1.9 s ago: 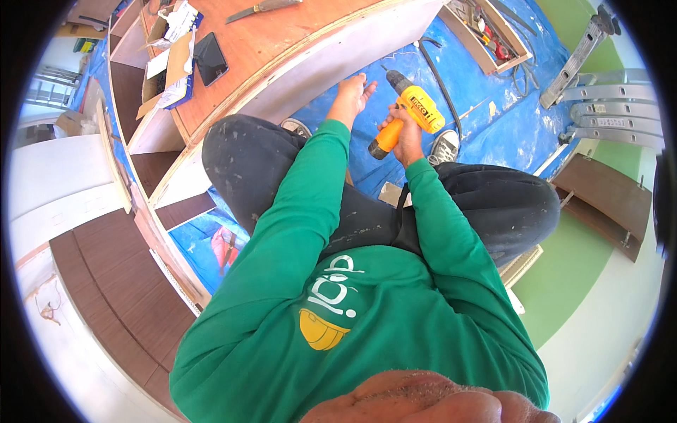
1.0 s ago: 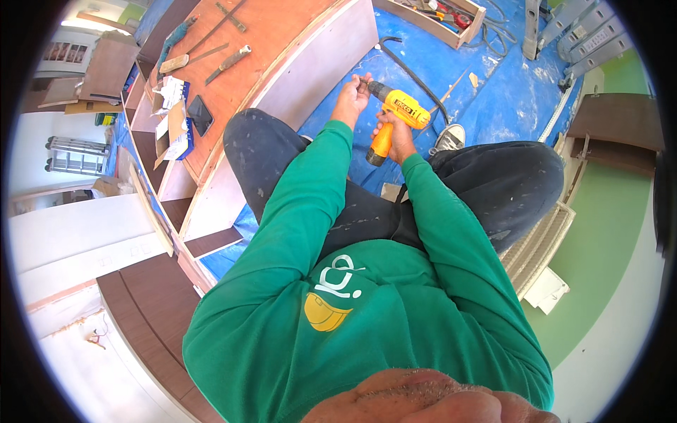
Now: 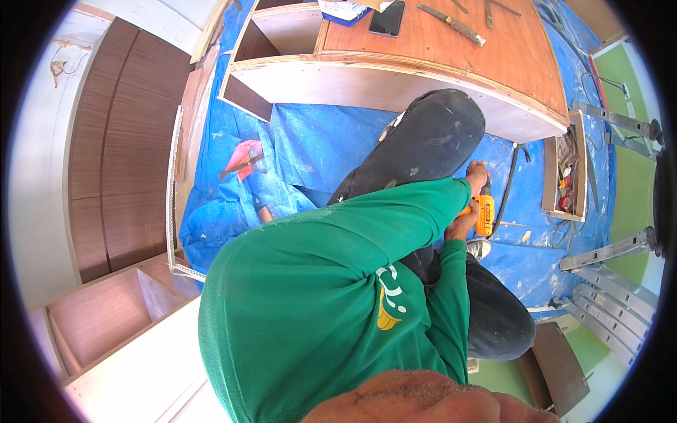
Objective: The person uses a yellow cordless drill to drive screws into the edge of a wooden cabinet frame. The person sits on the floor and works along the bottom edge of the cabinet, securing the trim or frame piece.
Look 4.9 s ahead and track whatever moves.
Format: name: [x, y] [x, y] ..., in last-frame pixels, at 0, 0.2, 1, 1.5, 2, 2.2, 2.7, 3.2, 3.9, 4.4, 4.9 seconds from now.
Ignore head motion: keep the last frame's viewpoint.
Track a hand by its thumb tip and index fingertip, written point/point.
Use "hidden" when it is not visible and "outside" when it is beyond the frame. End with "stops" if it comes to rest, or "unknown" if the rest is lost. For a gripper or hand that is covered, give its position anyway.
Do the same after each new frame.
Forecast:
yellow cordless drill: [483, 214] [487, 217] [487, 215] [482, 212] [484, 196] [487, 191] [505, 185] [506, 183] [506, 181] [502, 179] [495, 176]
small dark screw: hidden hidden hidden hidden hidden hidden [503, 146] [510, 141] [518, 145] [513, 140] hidden
left hand: [482, 159]/[483, 161] [487, 162]/[488, 165] [489, 163]/[490, 165] [485, 159]/[487, 165] [486, 153]/[486, 159] [491, 150]/[491, 156] [506, 145]/[505, 148] [510, 140]/[511, 148] [568, 139]/[577, 134] [512, 147]/[503, 147] [501, 138]/[499, 139]
right hand: [471, 199]/[468, 192] [474, 201]/[471, 195] [475, 201]/[471, 194] [470, 197]/[471, 191] [476, 183]/[475, 181] [480, 178]/[479, 176] [498, 173]/[496, 171] [500, 171]/[498, 167] [500, 169]/[498, 166] [497, 166]/[495, 164] [490, 166]/[489, 164]

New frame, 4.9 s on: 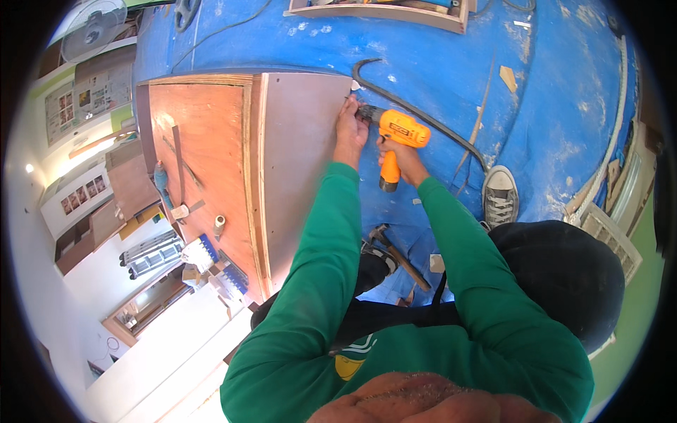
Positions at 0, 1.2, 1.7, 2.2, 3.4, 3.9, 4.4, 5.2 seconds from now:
yellow cordless drill: [400, 129] [422, 130] [425, 150] [424, 119] [466, 124] [460, 105] [475, 108] [427, 118]
small white chip: [355, 86] [355, 86] [355, 86] [355, 86] [355, 86] [355, 86] [367, 67] [389, 47]
left hand: [351, 99]/[354, 95] [186, 251]/[186, 249] [200, 228]/[199, 227] [197, 248]/[196, 243] [193, 258]/[193, 254] [342, 178]/[346, 173] [397, 71]/[398, 65] [360, 84]/[366, 84]
right hand: [382, 144]/[380, 141] [409, 148]/[406, 142] [423, 167]/[420, 162] [413, 137]/[409, 126] [443, 146]/[439, 132] [439, 119]/[437, 105] [452, 120]/[450, 108] [407, 136]/[404, 130]

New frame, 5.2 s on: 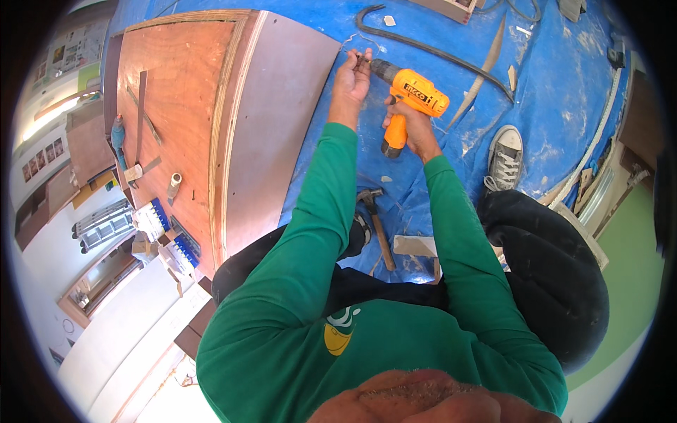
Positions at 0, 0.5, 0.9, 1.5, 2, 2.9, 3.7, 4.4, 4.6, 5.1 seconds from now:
yellow cordless drill: [415, 93] [409, 90] [408, 86] [407, 83] [408, 79] [389, 80] [404, 87] [406, 87] [407, 85] [408, 81]
small dark screw: [358, 56] [353, 54] [345, 48] [339, 47] [340, 46] hidden [340, 47] stops
left hand: [348, 50]/[354, 52] [348, 50]/[353, 51] [348, 50]/[353, 51] [344, 50]/[349, 50] [339, 46]/[346, 44] [335, 47]/[339, 47] [333, 42]/[338, 42] stops
right hand: [392, 107]/[388, 101] [387, 103]/[384, 98] [384, 98]/[380, 94] [383, 96]/[380, 93] [384, 92]/[380, 90] [370, 96]/[368, 91] [380, 98]/[376, 95] [382, 96]/[376, 94] [383, 95]/[378, 92] [384, 93]/[381, 91]

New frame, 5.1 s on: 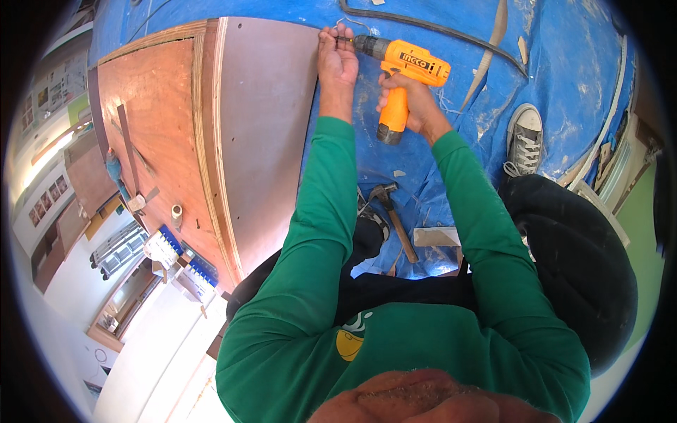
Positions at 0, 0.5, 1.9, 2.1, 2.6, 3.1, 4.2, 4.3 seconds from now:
yellow cordless drill: [410, 65] [410, 64] [409, 59] [411, 59] [408, 59] [402, 59] [391, 55] [392, 56]
small dark screw: [330, 36] [330, 36] [320, 35] [314, 37] [311, 34] [309, 30] [316, 32] [315, 33]
left hand: [321, 32]/[326, 29] [321, 33]/[327, 30] [255, 63]/[210, 16] [257, 61]/[214, 12] stops
right hand: [385, 81]/[381, 79] [384, 80]/[381, 75] [384, 75]/[381, 74] [385, 75]/[383, 74] [383, 74]/[381, 71] [377, 76]/[375, 71] [366, 72]/[363, 71] [373, 75]/[368, 73]

